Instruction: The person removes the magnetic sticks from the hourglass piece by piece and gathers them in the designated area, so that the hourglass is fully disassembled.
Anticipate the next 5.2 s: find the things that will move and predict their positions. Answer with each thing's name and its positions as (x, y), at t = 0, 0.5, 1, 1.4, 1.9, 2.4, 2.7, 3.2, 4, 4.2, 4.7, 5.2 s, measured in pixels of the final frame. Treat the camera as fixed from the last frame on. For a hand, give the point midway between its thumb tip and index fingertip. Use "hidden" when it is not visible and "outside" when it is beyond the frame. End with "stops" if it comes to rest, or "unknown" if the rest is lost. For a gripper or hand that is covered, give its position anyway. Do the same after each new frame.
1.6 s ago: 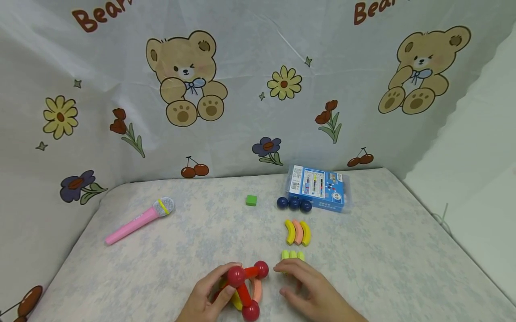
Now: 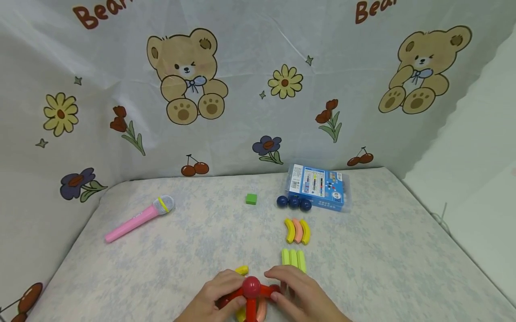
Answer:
red magnetic ball: (252, 287) (256, 299) (259, 304) (260, 306) (268, 295) (267, 295) (267, 292) (279, 277) (312, 232) (317, 218) (319, 206) (318, 208)
red magnetic ball: (275, 292) hidden hidden hidden (284, 294) hidden hidden hidden (290, 295) stops
yellow curved magnetic stick: (240, 271) (249, 282) (252, 285) (252, 285) (251, 285) (251, 284) (251, 284) (251, 283) (248, 277) (255, 278) (259, 296) (263, 294)
red straight magnetic stick: (265, 292) (269, 305) hidden hidden hidden hidden hidden (288, 319) stops
red straight magnetic stick: (235, 294) (241, 306) (242, 309) (243, 308) (244, 307) (245, 307) (245, 306) (243, 306) (241, 297) (240, 293) (240, 285) (243, 284)
magnetic stick and ball hourglass assembly: (251, 309) (255, 316) (255, 318) (254, 318) (255, 318) (256, 318) (256, 319) stops
left hand: (253, 295) (258, 307) (258, 310) (259, 311) (258, 312) (259, 311) (259, 309) (257, 308) (254, 301) (254, 295) (252, 288) (252, 293)
right hand: (269, 288) (261, 301) (261, 304) (262, 306) (268, 297) (269, 296) (271, 293) (280, 279) (316, 234) (322, 220) (324, 206) (323, 208)

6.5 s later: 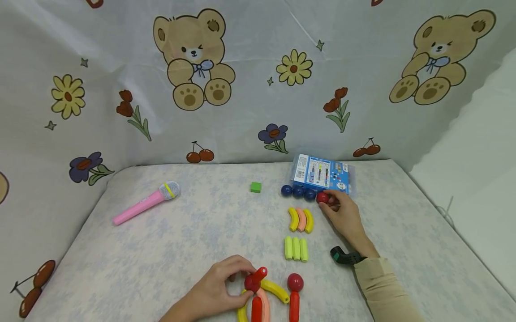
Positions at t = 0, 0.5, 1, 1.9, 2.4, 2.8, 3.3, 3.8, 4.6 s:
yellow curved magnetic stick: (276, 289) (264, 271) (261, 264) (263, 266) (267, 269) (269, 269) (279, 253) (303, 231) (323, 215)
red straight magnetic stick: (259, 276) (249, 258) (245, 255) (246, 260) (248, 263) (250, 265) (251, 261) (252, 265) (251, 266)
magnetic stick and ball hourglass assembly: (255, 306) (243, 289) (245, 287) (243, 288) (242, 293) stops
left hand: (259, 284) (251, 267) (249, 264) (251, 266) (253, 270) stops
right hand: (327, 199) (327, 199) (328, 199) (282, 266) (275, 274) (279, 272) (292, 259) (317, 236) (337, 221)

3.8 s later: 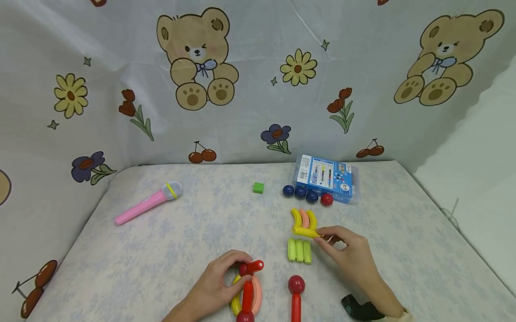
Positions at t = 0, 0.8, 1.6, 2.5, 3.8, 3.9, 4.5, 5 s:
yellow curved magnetic stick: (306, 233) (326, 217) (325, 222) (320, 224) stops
red straight magnetic stick: (296, 309) (296, 309) (296, 309) (296, 309) (296, 309) (297, 308) (284, 301) (282, 294)
right hand: (320, 238) (340, 223) (336, 229) (328, 230) (297, 285) (296, 291) (293, 296) (290, 293)

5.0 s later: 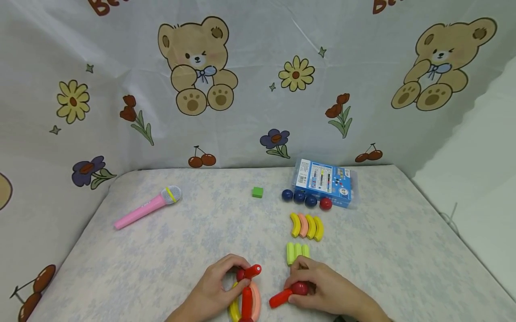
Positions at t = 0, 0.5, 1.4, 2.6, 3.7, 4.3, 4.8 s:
red magnetic ball: (300, 289) (294, 288) (287, 285) (285, 295) (318, 217) (342, 204) (342, 205)
red straight magnetic stick: (281, 299) (273, 292) (267, 284) (268, 293) (264, 289) stops
red straight magnetic stick: (253, 271) (253, 271) (255, 277) (253, 287) stops
magnetic stick and ball hourglass assembly: (246, 301) (246, 301) (245, 305) stops
left hand: (254, 277) (255, 277) (258, 283) (261, 295) stops
right hand: (289, 297) (282, 295) (274, 289) (271, 298) (316, 217) (344, 202) (347, 205)

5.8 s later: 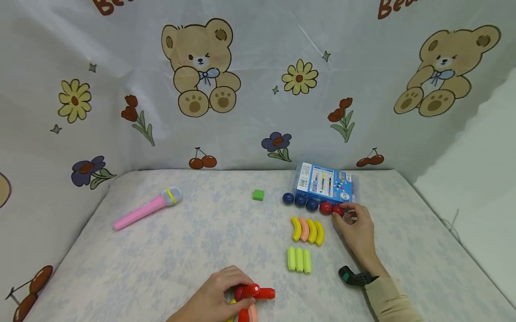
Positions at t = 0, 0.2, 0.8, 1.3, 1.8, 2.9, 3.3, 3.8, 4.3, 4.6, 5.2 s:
red straight magnetic stick: (264, 293) (263, 285) (260, 275) (260, 278) (264, 281) (291, 275) (303, 268) (317, 267) stops
red straight magnetic stick: (252, 290) (250, 283) (246, 274) (242, 275) (246, 283) stops
magnetic stick and ball hourglass assembly: (244, 314) (243, 310) stops
left hand: (259, 297) (257, 291) (254, 281) (253, 282) (255, 291) stops
right hand: (343, 211) (342, 209) (281, 249) (259, 285) (265, 285) (301, 277) (308, 264) (320, 259) (320, 259) (317, 268) (310, 269)

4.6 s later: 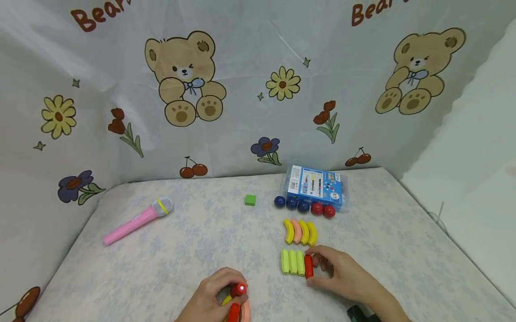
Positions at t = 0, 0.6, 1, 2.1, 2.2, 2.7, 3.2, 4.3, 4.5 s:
red straight magnetic stick: (241, 289) (241, 290) (246, 291) (258, 301) (258, 302) (260, 305) (262, 305) (300, 271) (308, 268)
left hand: (250, 295) (249, 293) (250, 295) (255, 300) (255, 302) (254, 306) (254, 304) stops
right hand: (309, 268) (302, 269) (292, 280) (267, 303) (265, 305) (267, 308) (268, 304) (304, 266) (310, 261)

